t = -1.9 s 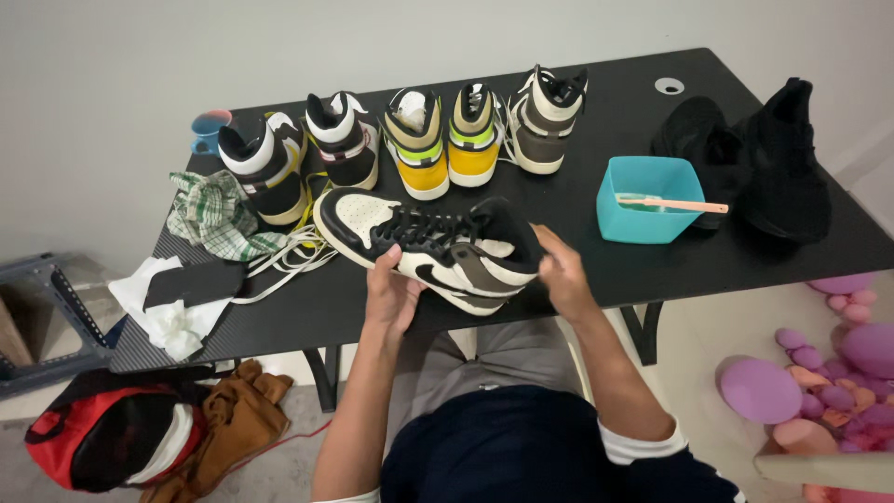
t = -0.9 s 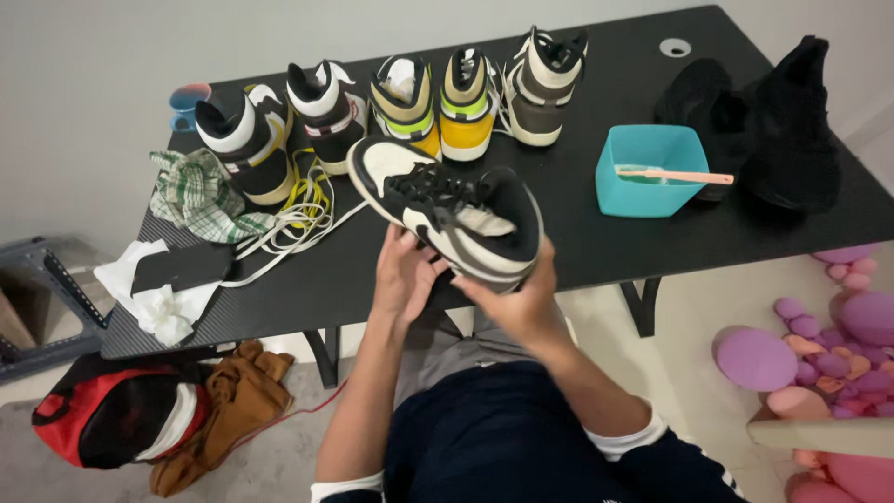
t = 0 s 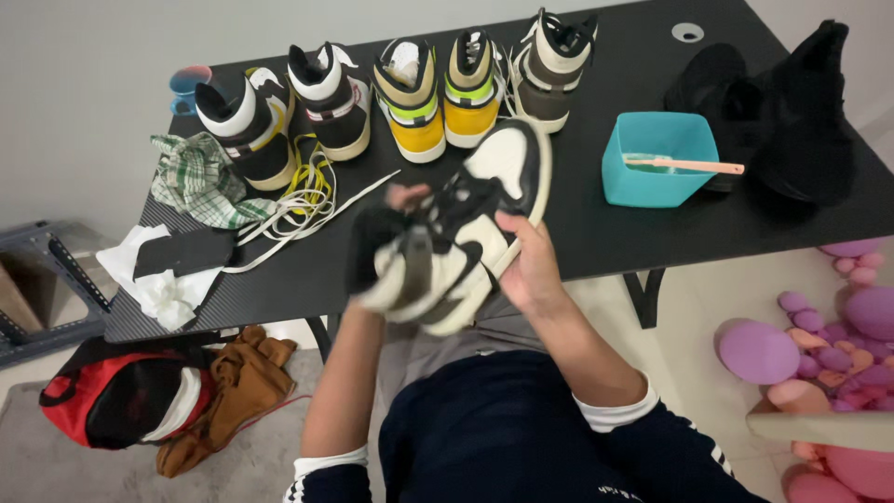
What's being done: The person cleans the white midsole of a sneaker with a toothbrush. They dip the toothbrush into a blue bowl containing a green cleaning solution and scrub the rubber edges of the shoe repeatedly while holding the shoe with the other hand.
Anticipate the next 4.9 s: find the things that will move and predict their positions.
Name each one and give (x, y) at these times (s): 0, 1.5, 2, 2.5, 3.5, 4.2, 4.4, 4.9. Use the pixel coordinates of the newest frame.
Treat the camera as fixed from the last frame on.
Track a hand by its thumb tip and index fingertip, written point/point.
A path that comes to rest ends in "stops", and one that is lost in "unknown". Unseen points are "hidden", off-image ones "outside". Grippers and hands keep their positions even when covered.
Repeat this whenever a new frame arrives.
white, black and brown high-top sneaker: (454, 231) (419, 216) (414, 213) (421, 220) (446, 205) (431, 221) stops
peach toothbrush: (684, 165) (684, 165) (684, 165) (684, 165) (684, 165) (740, 145) (739, 144) (730, 153)
left hand: (329, 212)/(372, 191) (349, 226)/(344, 188) (357, 220)/(345, 193) (359, 226)/(348, 197) (371, 185)/(381, 165) (362, 197)/(361, 166) (360, 200)/(359, 169) (366, 206)/(366, 169)
right hand: (494, 205)/(497, 188) (519, 172)/(537, 119) (431, 263)/(419, 236) (491, 199)/(516, 175) (553, 161)/(539, 156) (667, 165)/(668, 166) (662, 185)/(662, 176) (660, 175)/(669, 171)

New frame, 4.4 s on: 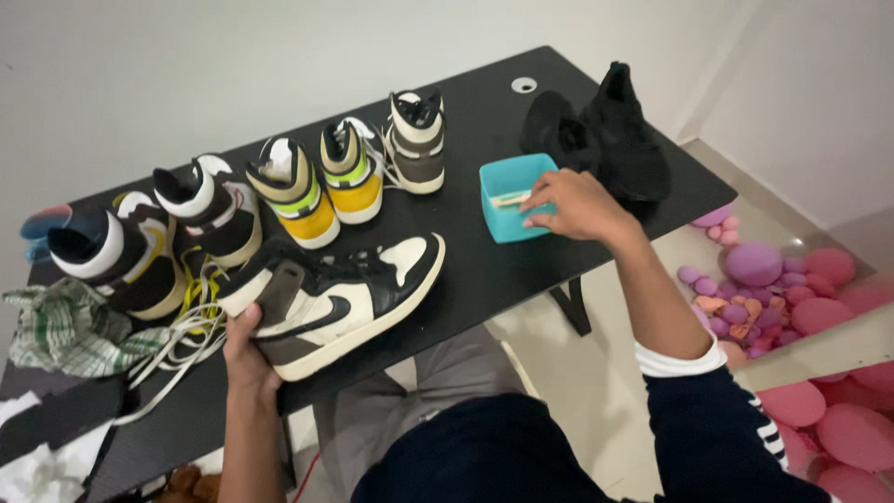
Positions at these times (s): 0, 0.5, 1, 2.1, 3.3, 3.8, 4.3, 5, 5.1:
white, black and brown high-top sneaker: (332, 305) (333, 307) (330, 308) (331, 305) (341, 292) stops
peach toothbrush: (531, 197) (526, 206) (523, 196) (543, 193) (519, 198) (412, 300) (386, 335) (400, 314) (418, 277)
left hand: (253, 306)/(248, 275) (259, 313)/(254, 275) (257, 312)/(253, 276) (258, 309)/(253, 276) (264, 300)/(242, 294) (269, 303)/(259, 311) (267, 305)/(263, 318) (274, 308)/(269, 324) (280, 308)/(275, 324)
right hand: (528, 221)/(527, 213) (526, 212)/(533, 206) (530, 188)/(528, 188) (565, 160)/(551, 176) (543, 219)/(542, 219) (435, 304)/(426, 309) (419, 331)/(406, 338) (427, 314)/(421, 324) (437, 282)/(433, 282)

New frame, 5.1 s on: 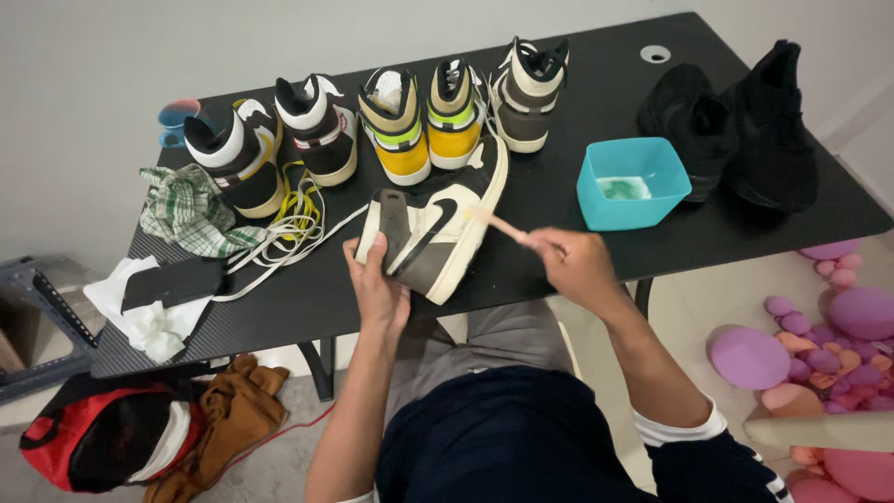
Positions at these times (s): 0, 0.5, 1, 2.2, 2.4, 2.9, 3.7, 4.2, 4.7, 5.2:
white, black and brown high-top sneaker: (434, 228) (451, 232) (453, 245) (441, 267) stops
peach toothbrush: (517, 233) (519, 180) (522, 164) (508, 309) (518, 257) (520, 286) (523, 250) (520, 195) (513, 205) (512, 295)
left hand: (378, 233)/(369, 247) (385, 214)/(382, 210) (406, 244)/(418, 224) (450, 208)/(441, 169) (449, 207)/(443, 169) (448, 210)/(445, 173) (463, 223)/(451, 177) (458, 211)/(451, 199) (475, 248)/(467, 234) (455, 227)/(445, 221)
right hand: (532, 243)/(527, 243) (519, 207)/(508, 208) (498, 193)/(508, 217) (532, 317)/(545, 331) (534, 271)/(529, 267) (547, 296)/(532, 293) (539, 262)/(529, 249) (508, 230)/(503, 224) (529, 219)/(502, 208) (524, 293)/(523, 300)

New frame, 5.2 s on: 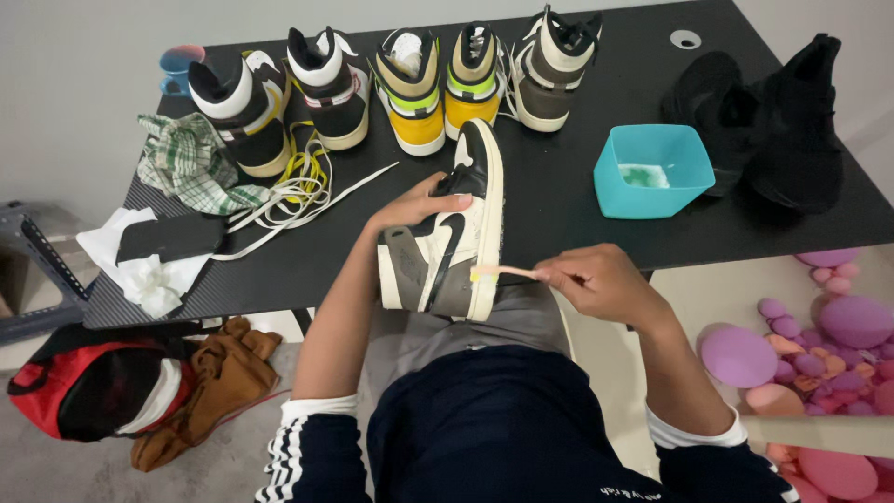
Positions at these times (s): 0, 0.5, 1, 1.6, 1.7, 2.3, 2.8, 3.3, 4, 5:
peach toothbrush: (522, 272) (535, 273) (525, 271) (539, 253) (535, 295) (534, 238) (530, 201) (529, 221) (535, 216) (511, 190)
right hand: (536, 271)/(533, 278) (551, 273)/(545, 273) (541, 275)/(535, 271) (562, 259)/(559, 260) (553, 295)/(549, 298) (547, 241)/(552, 250) (544, 214)/(551, 219) (544, 229)/(556, 243) (555, 226)/(564, 233) (524, 207)/(549, 234)

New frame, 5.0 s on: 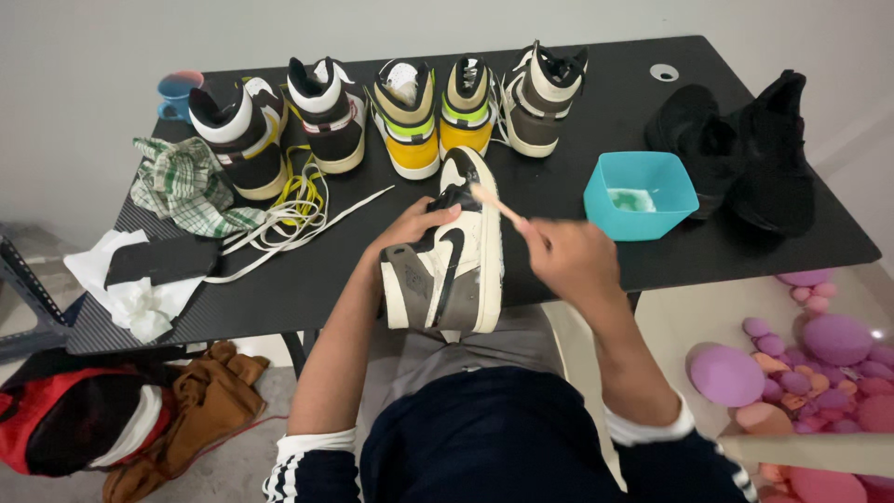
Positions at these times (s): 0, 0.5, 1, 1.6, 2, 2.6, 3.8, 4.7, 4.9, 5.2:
peach toothbrush: (508, 214) (516, 210) (516, 220) (518, 237) (533, 245) (521, 267) (524, 290) (519, 262) (535, 289) (540, 301)
left hand: (477, 218)/(461, 219) (479, 213)/(462, 216) (475, 213)/(462, 212) (463, 207)/(452, 202) (466, 201)/(455, 202) (468, 199)/(454, 205) stops
right hand: (522, 230)/(546, 256) (528, 225)/(550, 250) (524, 237)/(531, 248) (534, 257)/(531, 255) (555, 271)/(546, 237) (555, 300)/(535, 291) (571, 312)/(540, 299) (554, 290)/(533, 277) (578, 316)/(550, 300) (582, 313)/(551, 301)

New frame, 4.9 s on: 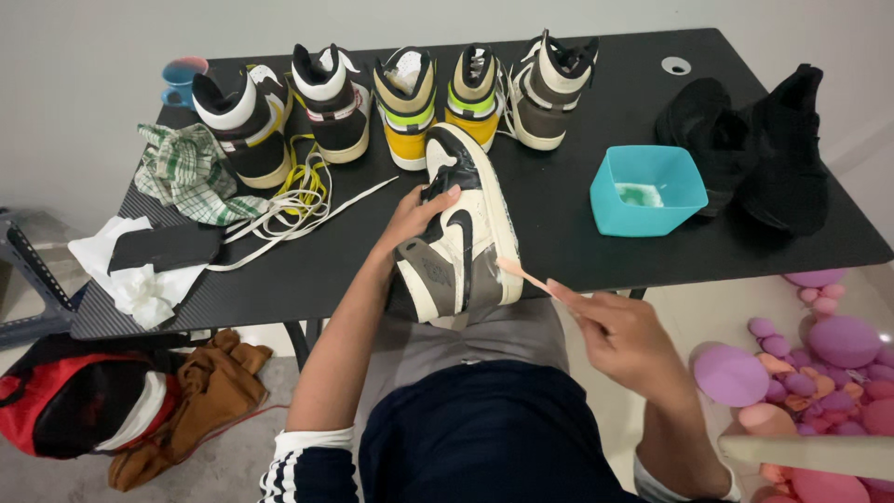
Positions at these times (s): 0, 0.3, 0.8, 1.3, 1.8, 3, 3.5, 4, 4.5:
peach toothbrush: (538, 284) (543, 296) (535, 252) (522, 232) (539, 282) (525, 272) (509, 234) (545, 307) (527, 257)
right hand: (581, 312)/(554, 295) (585, 309)/(554, 296) (566, 269)/(545, 259) (555, 247)/(540, 247) (586, 298)/(560, 296) (570, 306)/(538, 275) (543, 264)/(524, 262) (592, 313)/(557, 306) (558, 275)/(543, 273)

